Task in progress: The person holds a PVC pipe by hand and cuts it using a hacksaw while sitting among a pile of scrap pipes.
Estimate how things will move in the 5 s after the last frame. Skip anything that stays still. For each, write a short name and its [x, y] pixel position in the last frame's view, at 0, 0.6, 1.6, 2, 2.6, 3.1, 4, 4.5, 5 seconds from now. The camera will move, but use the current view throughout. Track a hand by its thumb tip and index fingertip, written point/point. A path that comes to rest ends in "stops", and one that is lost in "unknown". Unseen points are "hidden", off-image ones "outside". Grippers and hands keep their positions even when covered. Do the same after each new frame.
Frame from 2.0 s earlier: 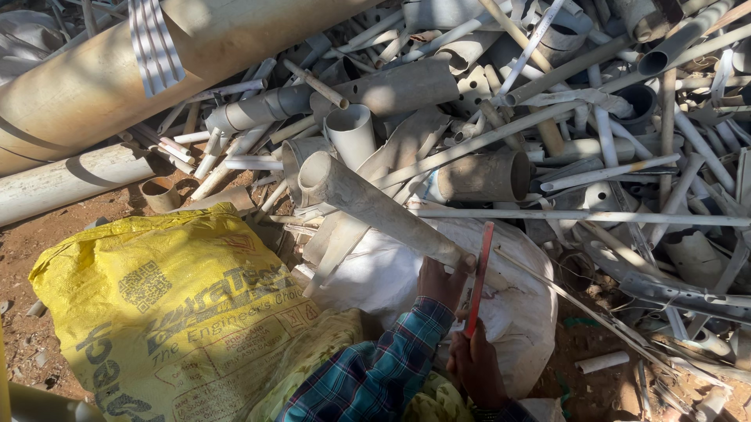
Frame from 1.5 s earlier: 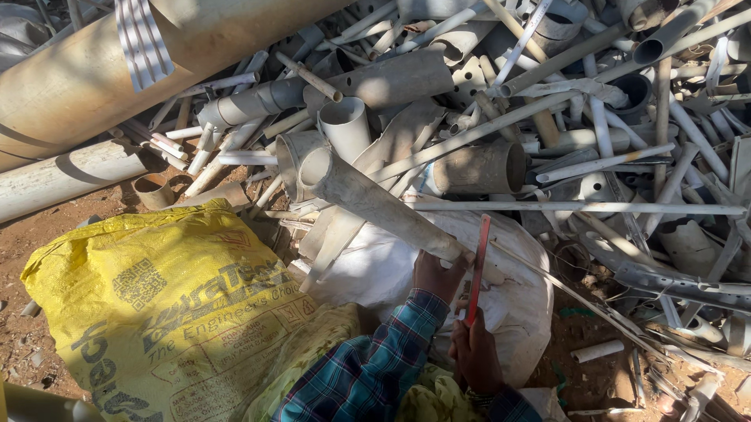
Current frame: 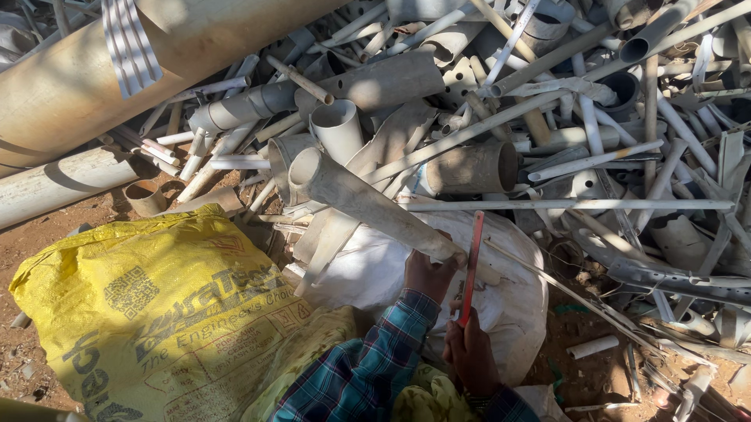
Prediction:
grey PVC pipe: [381, 212] [379, 218] [385, 223] [365, 239] [354, 208] [377, 213] [366, 230] [361, 216] [375, 221]
red hacksaw blade with handle: [471, 275] [484, 308] [472, 283] [474, 286] [481, 308] [483, 309] [469, 285] [465, 283] [482, 309]
left hand: [462, 257]/[447, 240] [449, 250]/[430, 227] [454, 257]/[439, 237] [455, 263]/[443, 256] [443, 244]/[432, 226] [456, 252]/[439, 228] [453, 256]/[439, 245] [453, 255]/[438, 233] [460, 256]/[449, 231]

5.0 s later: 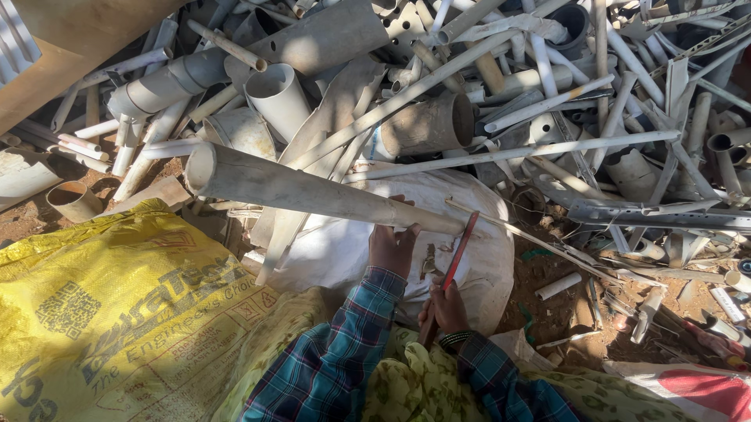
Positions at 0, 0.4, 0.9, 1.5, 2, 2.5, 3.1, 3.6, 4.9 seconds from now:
grey PVC pipe: [326, 199] [314, 200] [316, 187] [310, 180] [314, 183] [314, 192] [299, 187] [326, 194] [378, 204]
red hacksaw blade with handle: [452, 272] [449, 273] [449, 267] [440, 255] [453, 278] [447, 275] [436, 255] [455, 285] [470, 255]
left hand: [420, 224]/[406, 200] [413, 220]/[398, 202] [406, 223]/[385, 204] [405, 225]/[385, 209] [407, 222]/[386, 209] [411, 225]/[390, 205] [408, 218]/[386, 205] [415, 227]/[395, 206] [355, 203]/[368, 194]
right hand: [429, 288]/[429, 279] [427, 289]/[429, 280] [427, 291]/[427, 280] [424, 292]/[427, 283] [431, 291]/[430, 282] [426, 286]/[425, 285] [422, 292]/[422, 279] [431, 292]/[430, 289] [456, 261]/[459, 238]

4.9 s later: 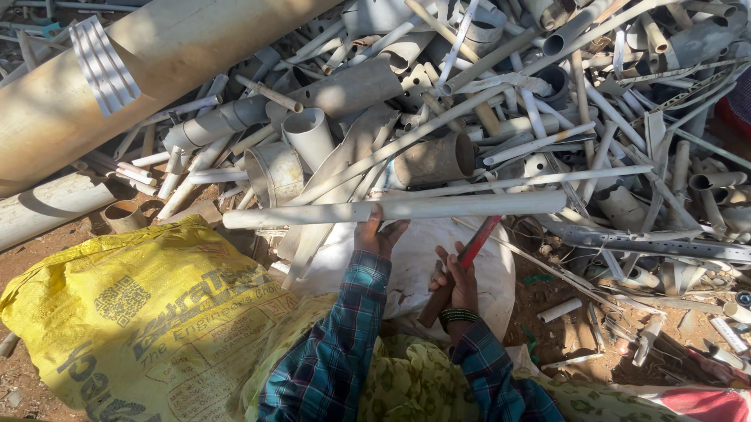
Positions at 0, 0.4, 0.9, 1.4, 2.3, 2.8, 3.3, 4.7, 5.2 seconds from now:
grey PVC pipe: [393, 210] [491, 251] [521, 297] [403, 260] [346, 192] [338, 191] [383, 214] [344, 234] [336, 245]
red hacksaw blade with handle: [467, 257] [557, 243] [610, 278] [433, 244] [433, 265] [449, 277] [442, 280] [426, 242] [451, 261]
left hand: [374, 207]/[385, 203] [423, 233]/[446, 241] [434, 268]/[465, 290] [443, 268]/[428, 244] [402, 213]/[394, 200] [400, 212]/[392, 195] [432, 240]/[426, 216] [398, 227]/[387, 221] [397, 233]/[384, 227]
right hand: [455, 258]/[458, 244] [520, 277]/[532, 241] [493, 336]/[539, 280] [430, 313]/[448, 272] [432, 301]/[441, 280] [439, 300]/[443, 286] [437, 296]/[437, 286] [438, 284]/[437, 278] [449, 292]/[454, 281]

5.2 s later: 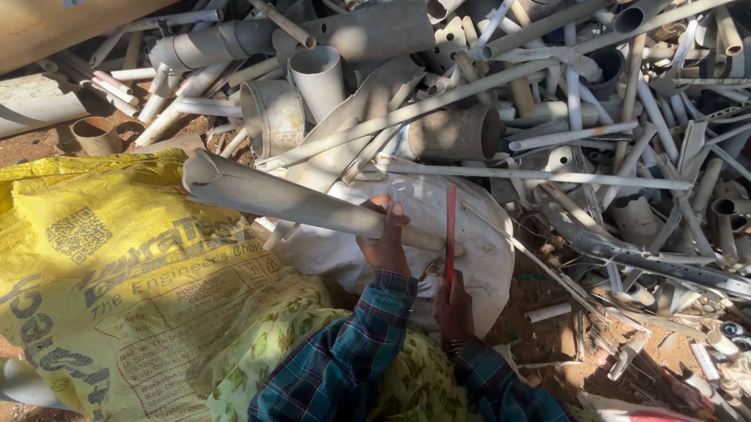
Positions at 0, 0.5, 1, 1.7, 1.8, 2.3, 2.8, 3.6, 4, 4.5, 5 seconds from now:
grey PVC pipe: [322, 212] [332, 233] [351, 233] [345, 227] [354, 229] [303, 216] [276, 201] [268, 198] [274, 195] [276, 188] [280, 184]
red hacksaw blade with handle: [449, 244] [452, 261] [446, 251] [398, 383] [396, 378] [448, 252] [408, 236] [432, 241] [438, 257] [415, 239] [407, 237]
left hand: [398, 208]/[382, 198] [368, 214]/[359, 211] [351, 208]/[340, 200] [349, 210]/[337, 199] [352, 214]/[341, 199] [363, 202]/[342, 189] [380, 202]/[364, 186] [363, 199]/[338, 191] [368, 203]/[347, 190] [377, 210]/[354, 195] [383, 216]/[360, 197]
right hand: [442, 278]/[449, 266] [432, 302]/[433, 298] [427, 291]/[430, 284] [413, 404]/[413, 396] [415, 405]/[415, 401] [443, 311]/[448, 289] [419, 278]/[425, 270] [419, 273]/[426, 261] [419, 280]/[423, 267] [414, 278]/[420, 262] [413, 281]/[419, 265]

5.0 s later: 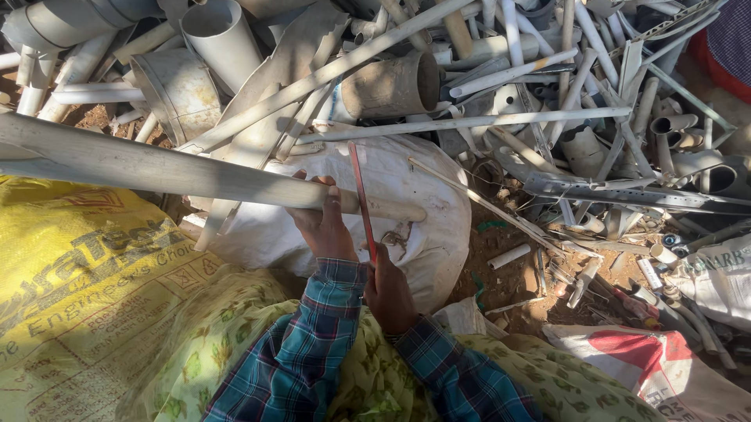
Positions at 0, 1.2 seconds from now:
grey PVC pipe: [205, 179] [229, 193]
red hacksaw blade with handle: [365, 213] [404, 222]
left hand: [334, 197]/[304, 179] [350, 193]/[325, 173]

